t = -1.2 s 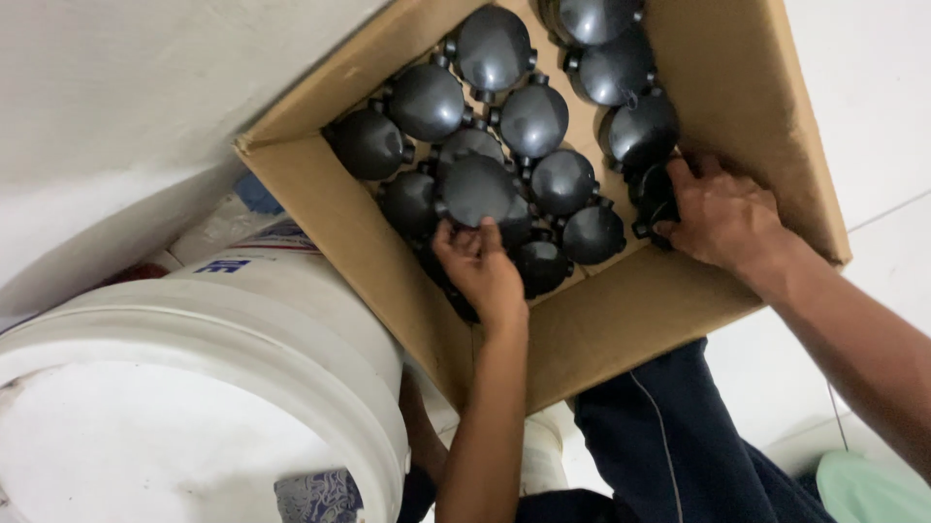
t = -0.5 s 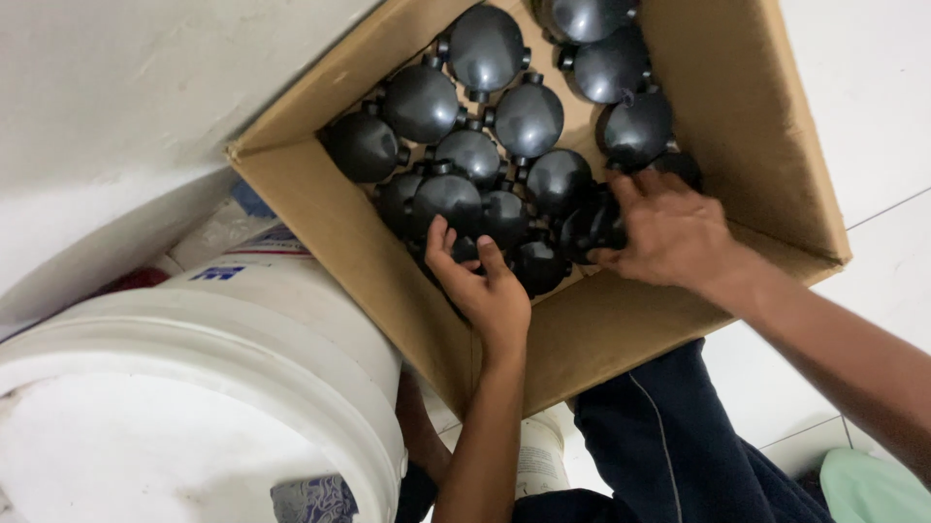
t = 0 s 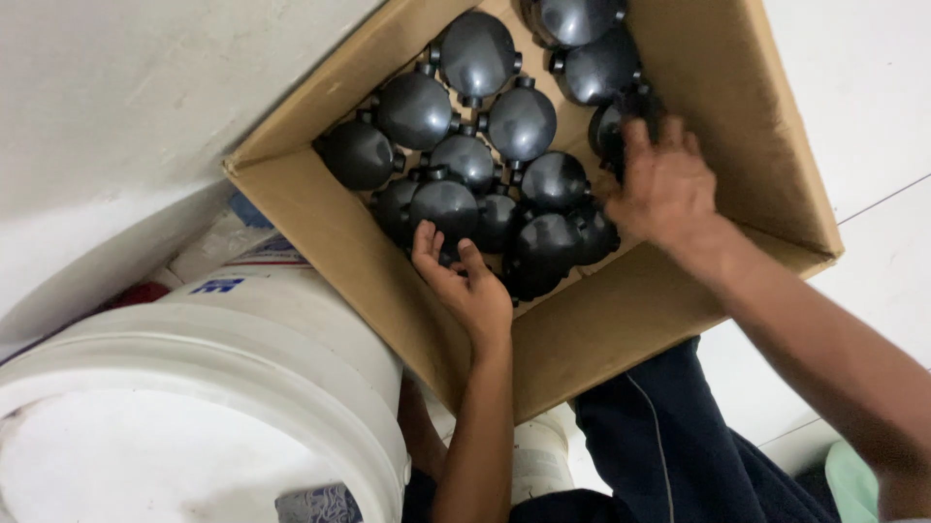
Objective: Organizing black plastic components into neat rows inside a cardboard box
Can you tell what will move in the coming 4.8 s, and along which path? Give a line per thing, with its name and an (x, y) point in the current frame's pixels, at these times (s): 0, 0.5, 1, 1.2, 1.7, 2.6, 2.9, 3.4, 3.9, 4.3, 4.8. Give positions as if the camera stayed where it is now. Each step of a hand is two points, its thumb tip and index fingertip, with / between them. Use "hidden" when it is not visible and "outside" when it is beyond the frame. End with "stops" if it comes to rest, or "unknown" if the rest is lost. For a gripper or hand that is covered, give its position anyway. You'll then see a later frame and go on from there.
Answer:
round black plastic component: (444, 211) (441, 211) (441, 211) (441, 212) (438, 210) (434, 208) (436, 208) (442, 211) (440, 210) (439, 209) (419, 229)
round black plastic component: (620, 131) (607, 146) stops
round black plastic component: (599, 65) (599, 65) (599, 65) (599, 65) (582, 73) (570, 86) stops
round black plastic component: (577, 13) (577, 13) (577, 13) (577, 13) (577, 13) (545, 4) (536, 1) (427, 130) (356, 155) (365, 153) (352, 154)
left hand: (463, 243)/(424, 225) (475, 238)/(433, 218) (486, 238)/(448, 214) (490, 239)/(453, 213) (493, 237)/(460, 210) (494, 234)/(466, 205) (470, 235)/(437, 216) (436, 223)/(416, 239) (437, 229)/(423, 239) (429, 242)/(417, 242) (435, 247)/(420, 249)
right hand: (601, 197)/(626, 138) (621, 180)/(634, 125) (666, 217)/(668, 173) (656, 200)/(669, 186) (571, 119)/(600, 54) unknown

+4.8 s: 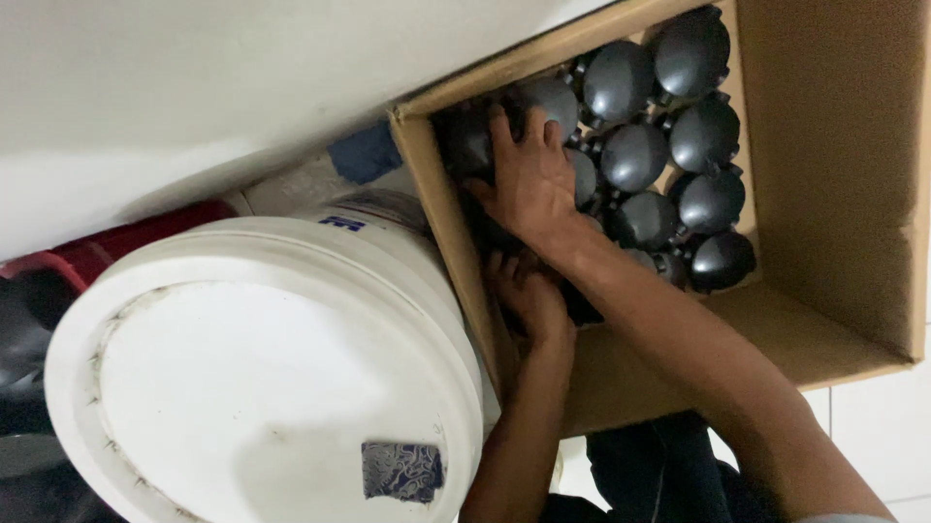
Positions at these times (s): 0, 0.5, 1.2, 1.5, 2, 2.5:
round black plastic component: (502, 230) (504, 231) (506, 216) (501, 207) stops
round black plastic component: (634, 270) (634, 270) (634, 270) (634, 270) (634, 276) (575, 290)
left hand: (523, 250)/(501, 248) (532, 259)/(507, 249) (518, 244)/(492, 248) (514, 242)/(487, 236) (539, 268)/(500, 252) (558, 308)/(520, 298)
right hand: (474, 186)/(500, 113) (483, 181)/(476, 143) (529, 213)/(532, 191) (524, 210)/(527, 185) (658, 278)/(649, 223) (593, 293)/(584, 245)

